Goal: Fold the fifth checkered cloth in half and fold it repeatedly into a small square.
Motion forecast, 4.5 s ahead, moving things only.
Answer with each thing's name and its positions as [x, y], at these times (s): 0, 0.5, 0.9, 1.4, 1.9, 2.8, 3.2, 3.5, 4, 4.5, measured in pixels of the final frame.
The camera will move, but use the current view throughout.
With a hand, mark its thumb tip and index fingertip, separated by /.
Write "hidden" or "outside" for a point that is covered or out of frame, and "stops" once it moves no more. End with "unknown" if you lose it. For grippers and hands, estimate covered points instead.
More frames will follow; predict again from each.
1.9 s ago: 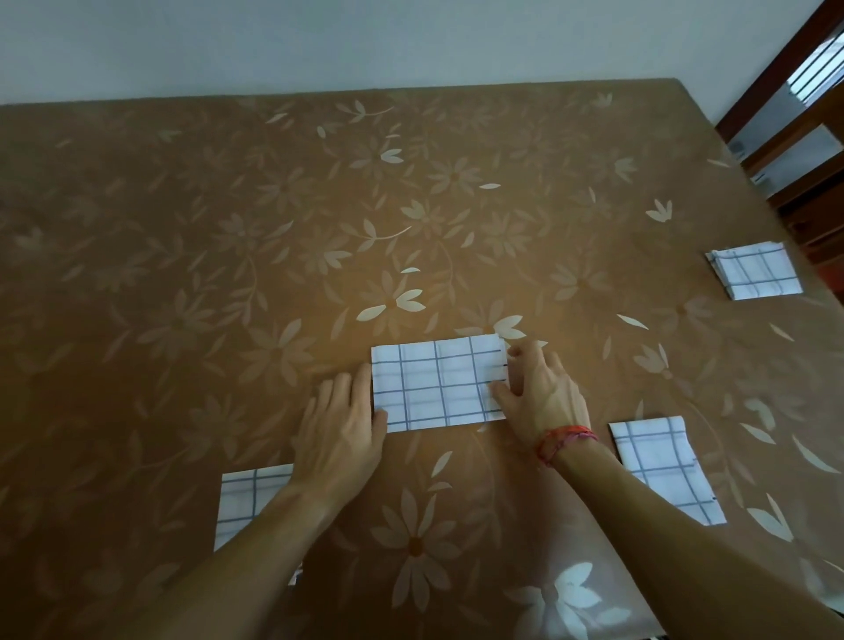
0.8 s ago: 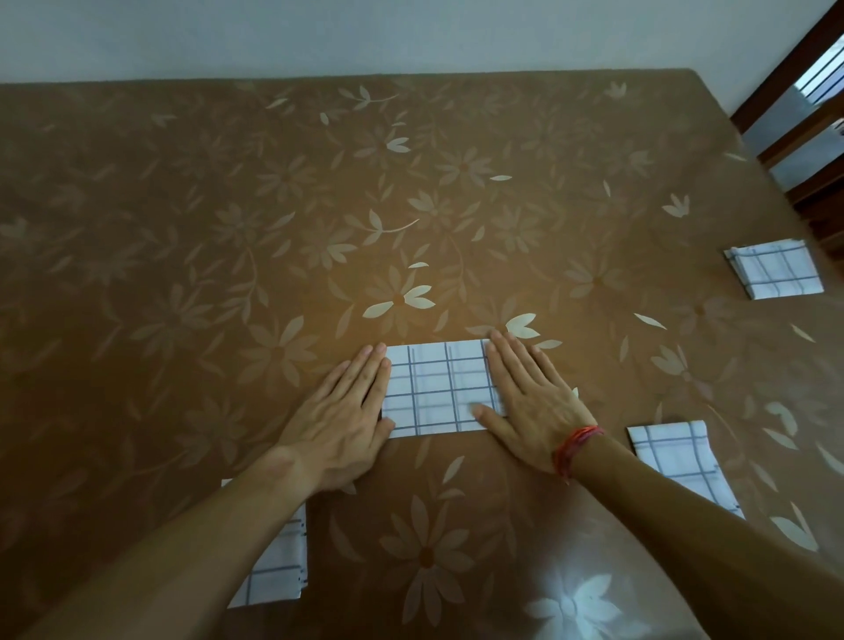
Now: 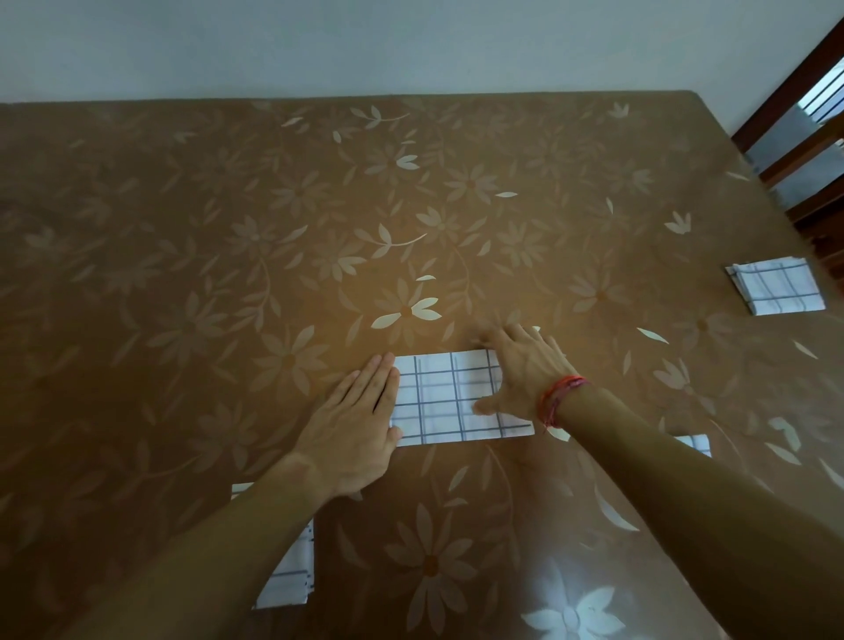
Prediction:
white checkered cloth: [451, 397] [452, 396] [464, 395] [460, 423] [449, 444] [435, 416] [433, 405] stops
left hand: [399, 421]/[391, 366] [399, 417]/[393, 356] [405, 406]/[401, 337] [432, 476]/[430, 428] [408, 491]/[416, 454] [399, 436]/[393, 426] [394, 426]/[387, 390] unknown
right hand: [469, 406]/[475, 336] [472, 371]/[477, 349] [500, 363]/[500, 373] [488, 442]/[489, 444] [474, 548]/[487, 453] [473, 428]/[488, 438] [471, 405]/[474, 395] unknown

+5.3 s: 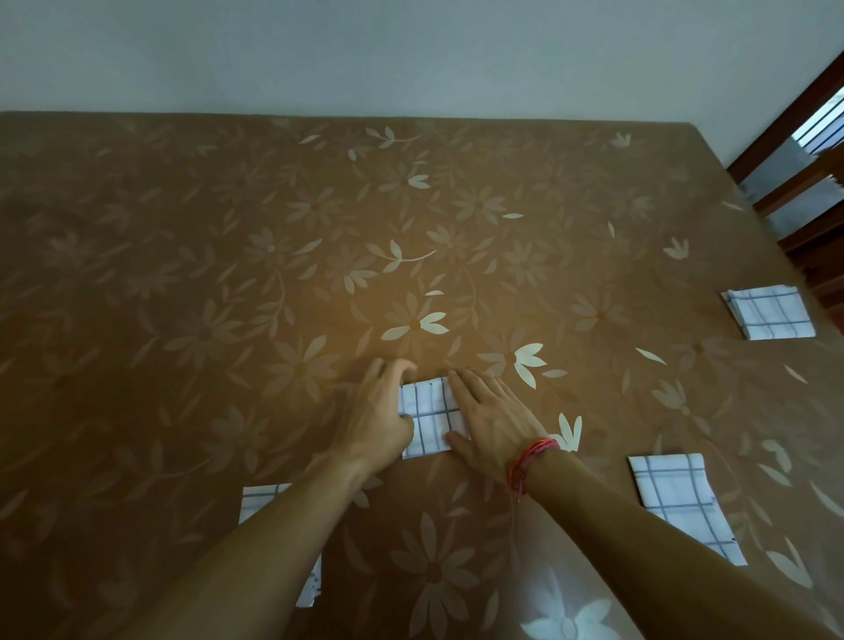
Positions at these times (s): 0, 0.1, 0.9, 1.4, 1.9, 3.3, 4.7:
white checkered cloth: [438, 416] [437, 418] [460, 463] outside hidden hidden hidden
left hand: [399, 415]/[416, 368] [402, 408]/[418, 371] [400, 424]/[383, 393] [249, 598]/[254, 587] unknown
right hand: [442, 425]/[448, 362] [442, 424]/[446, 357] [507, 426]/[500, 427] [463, 602]/[457, 596] outside unknown

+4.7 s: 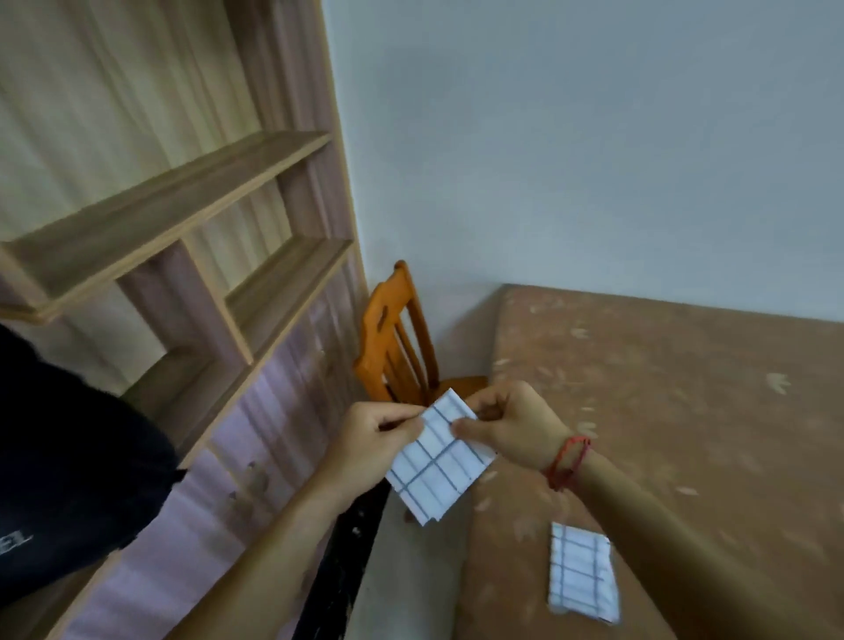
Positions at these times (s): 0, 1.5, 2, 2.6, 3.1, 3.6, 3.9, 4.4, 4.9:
white checkered cloth: [438, 457] [556, 338] [563, 339] stops
left hand: [423, 420]/[438, 412] [534, 339]/[534, 337] [542, 338]/[539, 337] [544, 330]/[543, 331] [553, 339]/[563, 323] [550, 342]/[556, 333] [550, 338]/[559, 328] [542, 324]/[549, 319] [543, 324]/[549, 324]
right hand: [453, 424]/[456, 428] [583, 348]/[580, 343] [589, 346]/[583, 340] [592, 343]/[589, 340] [553, 334]/[559, 327] [564, 342]/[575, 328] [569, 351]/[582, 338] [582, 329]/[573, 336] [591, 322]/[588, 347]

